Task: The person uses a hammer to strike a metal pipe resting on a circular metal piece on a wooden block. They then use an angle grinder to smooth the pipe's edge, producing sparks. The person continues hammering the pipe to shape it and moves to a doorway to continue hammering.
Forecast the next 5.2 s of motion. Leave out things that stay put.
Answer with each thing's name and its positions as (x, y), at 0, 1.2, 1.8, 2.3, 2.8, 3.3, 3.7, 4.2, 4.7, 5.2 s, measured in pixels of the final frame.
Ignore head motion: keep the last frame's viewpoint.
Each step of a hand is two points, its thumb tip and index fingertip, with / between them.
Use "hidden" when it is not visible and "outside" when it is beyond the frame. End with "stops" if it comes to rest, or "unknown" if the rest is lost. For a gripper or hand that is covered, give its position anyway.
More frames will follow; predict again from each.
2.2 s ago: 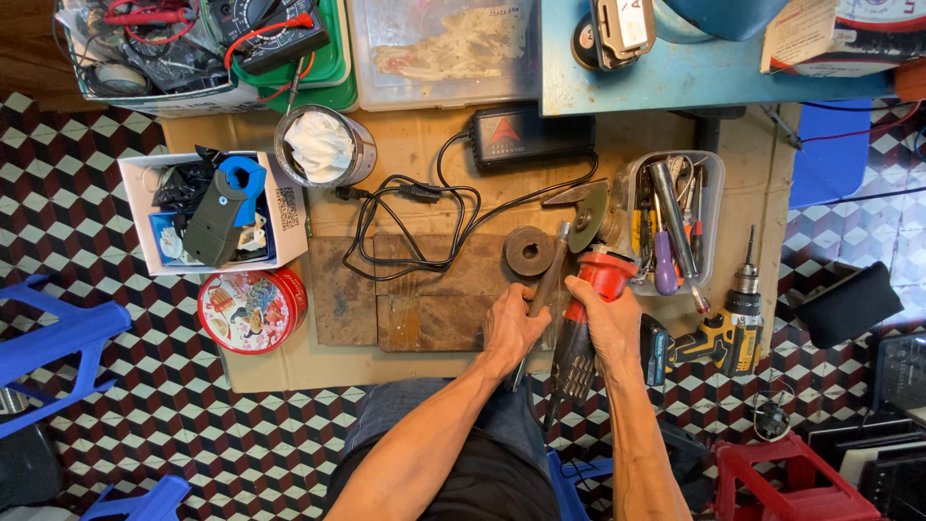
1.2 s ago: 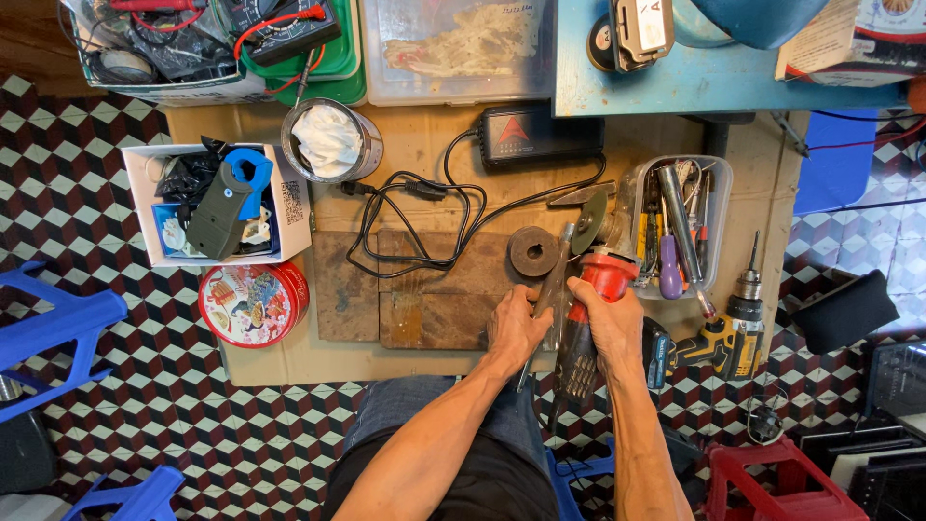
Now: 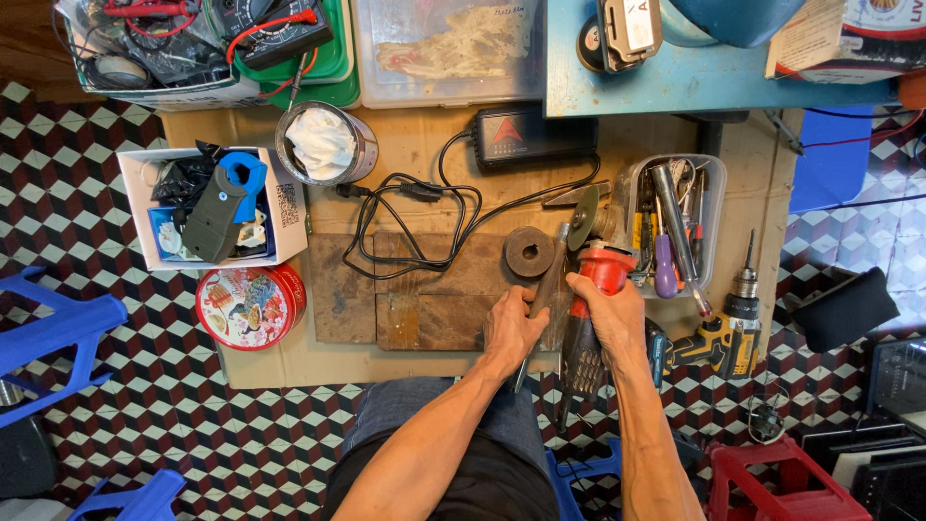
red and black angle grinder: (593, 289) (591, 289) (591, 288) (606, 301) (700, 382) (737, 432) (782, 384) (921, 332) (817, 168) (800, 155)
left hand: (551, 308)/(531, 295) (551, 310)/(529, 294) (552, 309)/(532, 294) (543, 327)/(527, 292) (589, 458)/(622, 387) (605, 480)/(649, 421) (676, 452)/(675, 392) (858, 422)/(816, 361) (630, 293)/(613, 247) (609, 297)/(592, 258)
right hand: (574, 277)/(584, 275) (573, 278)/(583, 273) (572, 278)/(582, 274) (585, 284)/(592, 277) (690, 340)/(686, 335) (734, 382)/(729, 372) (771, 352)/(756, 338) (825, 320)/(846, 328) (772, 187)/(807, 172) (760, 167)/(806, 144)

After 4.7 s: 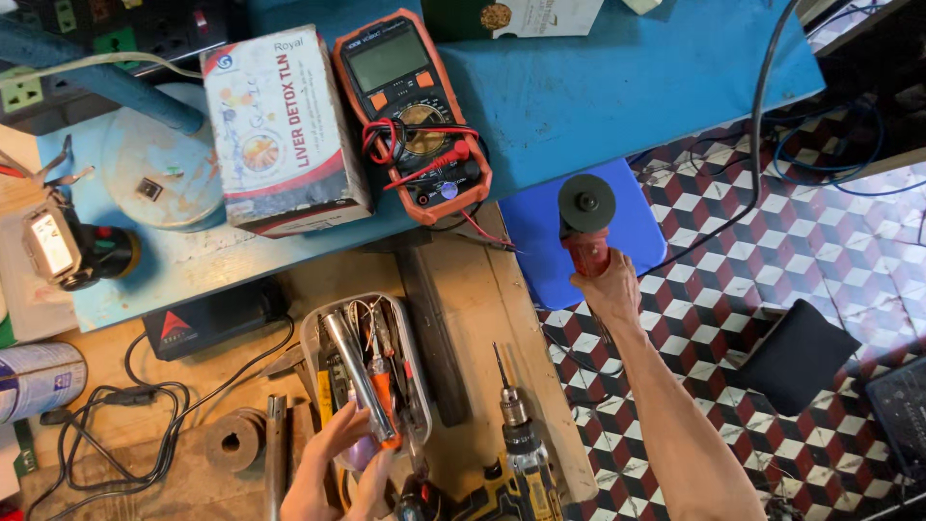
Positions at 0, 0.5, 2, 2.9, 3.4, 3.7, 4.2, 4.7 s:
metal pipe: (275, 470) (275, 470) (275, 470) (275, 470) (275, 470) (283, 499) (210, 498) (206, 491)
wooden-handled hammer: (295, 365) (295, 365) (295, 365) (295, 365) (295, 365) (295, 365) (313, 412) (344, 403)
left hand: (386, 452)/(346, 405) (398, 452)/(360, 413) outside/(164, 489) outside outside (286, 479)/(283, 462) (249, 479)/(270, 498) (235, 462)/(264, 486)
right hand: (568, 272)/(601, 246) (557, 253)/(590, 220) outside outside outside (322, 503)/(364, 480) (361, 479)/(382, 462) (380, 453)/(405, 437)

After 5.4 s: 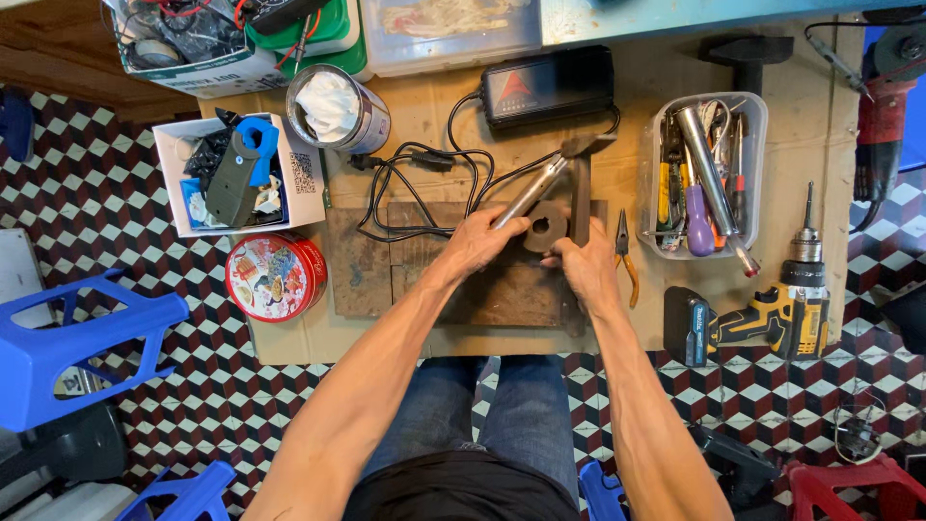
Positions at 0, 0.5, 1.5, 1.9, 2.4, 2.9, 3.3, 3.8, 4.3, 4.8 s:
metal pipe: (502, 221) (458, 309) (452, 329) (458, 329) (472, 327) (470, 327) (471, 334) (466, 341) (472, 332) (472, 316)
wooden-handled hammer: (582, 203) (626, 311) (586, 293) (604, 292) (581, 307) (552, 286) (596, 288) (581, 295) (528, 291) (567, 278)
circular metal piece with a center hole: (543, 227) (510, 275) stops
left hand: (526, 221)/(520, 222) (474, 297)/(474, 313) (495, 310)/(483, 278) (499, 308)/(486, 275) (505, 307)/(491, 284) (505, 301)/(501, 289) (486, 292)/(500, 324) (482, 291)/(494, 330) (486, 291)/(490, 329) (496, 298)/(486, 312)
right hand: (555, 243)/(559, 220) (586, 322)/(598, 300) (572, 312)/(592, 286) (585, 312)/(596, 314) (558, 303)/(574, 297) (550, 304)/(563, 306) (583, 309)/(591, 321) (558, 301)/(568, 305) (538, 308)/(555, 307) (567, 307)/(581, 304)

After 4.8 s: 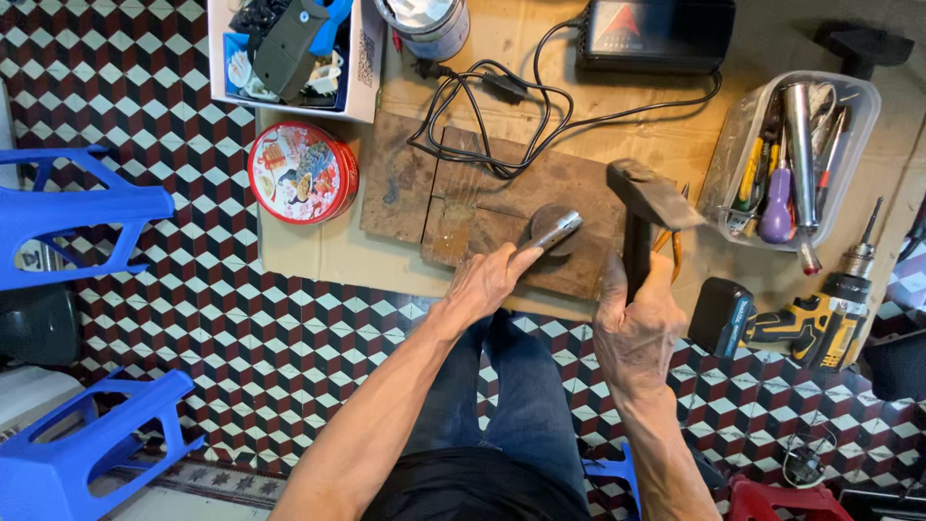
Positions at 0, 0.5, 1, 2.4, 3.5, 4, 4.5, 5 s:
metal pipe: (506, 263) (506, 265) (509, 268) (507, 271) (508, 271) (508, 271) (508, 273) (495, 281)
wooden-handled hammer: (639, 236) (633, 254) (594, 255) (614, 250) (604, 268) (641, 262) (634, 242) (646, 224)
left hand: (530, 254)/(511, 267) (537, 255)/(511, 260) (539, 255)/(512, 264) (535, 249)/(514, 283) (549, 259)/(518, 258) (533, 249)/(512, 287) (535, 256)/(518, 273) (537, 267)/(513, 268)
right hand: (614, 272)/(626, 273) (598, 266)/(617, 270) (582, 274)/(599, 278) (601, 272)/(615, 279) (593, 288)/(607, 288) (621, 297)/(631, 302) (615, 273)/(628, 275) (618, 260)/(635, 265)

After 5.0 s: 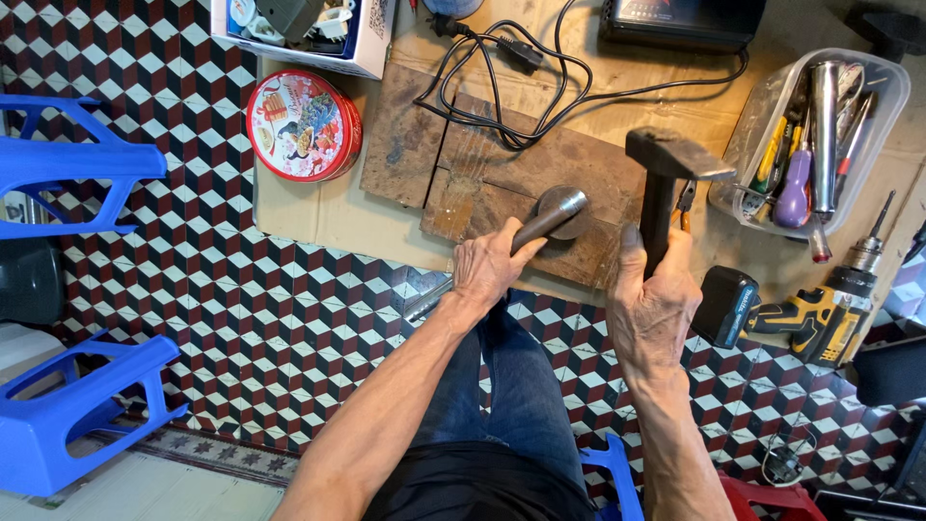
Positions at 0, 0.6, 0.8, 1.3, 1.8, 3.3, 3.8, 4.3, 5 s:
metal pipe: (496, 256) (499, 258) (497, 257) (510, 258) (511, 251) (518, 285) (497, 262) (505, 258) (501, 250)
wooden-handled hammer: (660, 200) (625, 222) (601, 230) (611, 228) (611, 248) (585, 247) (583, 255) (588, 257) (615, 233)
left hand: (540, 243)/(515, 244) (534, 243)/(515, 229) (535, 243)/(515, 238) (544, 244)/(518, 249) (538, 242)/(516, 253) (541, 298)/(552, 261) (524, 243)/(525, 257) (533, 227)/(538, 253) (535, 230)/(531, 244)
right hand: (628, 235)/(644, 242) (607, 254)/(616, 264) (602, 251)/(617, 258) (587, 247)/(597, 262) (593, 269)/(599, 282) (576, 275)/(591, 278) (572, 282)/(587, 284) (577, 282)/(583, 290) (597, 251)/(609, 261)

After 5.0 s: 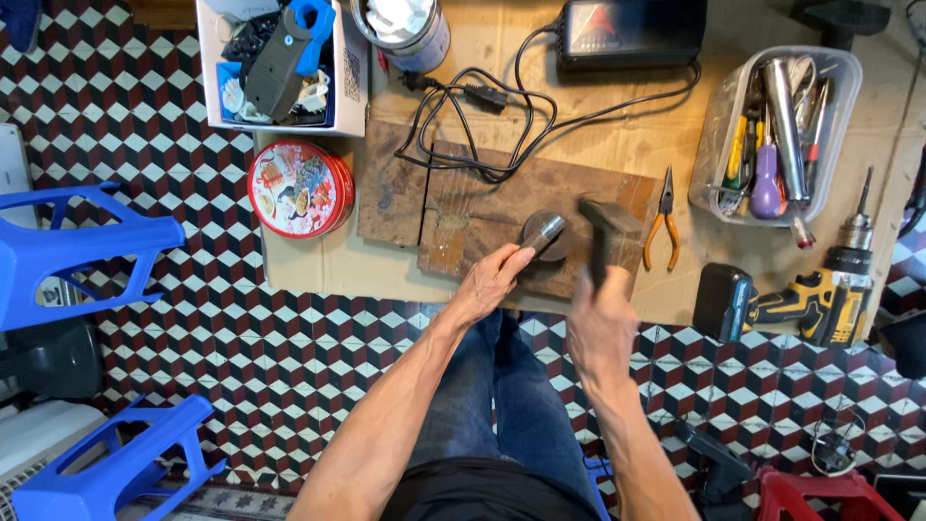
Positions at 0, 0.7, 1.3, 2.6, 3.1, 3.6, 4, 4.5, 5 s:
metal pipe: (499, 275) (501, 276) (489, 284) (494, 303) (524, 281) (574, 252) (515, 275) (506, 269) (506, 272)
wooden-handled hammer: (603, 246) (593, 233) (599, 245) (564, 259) (569, 265) (647, 308) (663, 326) (622, 292) (580, 246)
left hand: (528, 252)/(528, 265) (530, 255)/(524, 253) (535, 264)/(523, 253) (512, 308)/(502, 280) (538, 281)/(520, 258) (605, 255)/(584, 228) (540, 278)/(530, 252) (528, 255)/(508, 261) (534, 256)/(521, 260)
right hand: (588, 266)/(602, 273) (581, 269)/(598, 283) (586, 271)/(601, 281) (567, 294)/(588, 290) (567, 289)/(588, 285) (636, 332)/(651, 327) (647, 343)/(638, 358) (607, 306)/(607, 314) (584, 259)/(606, 228)

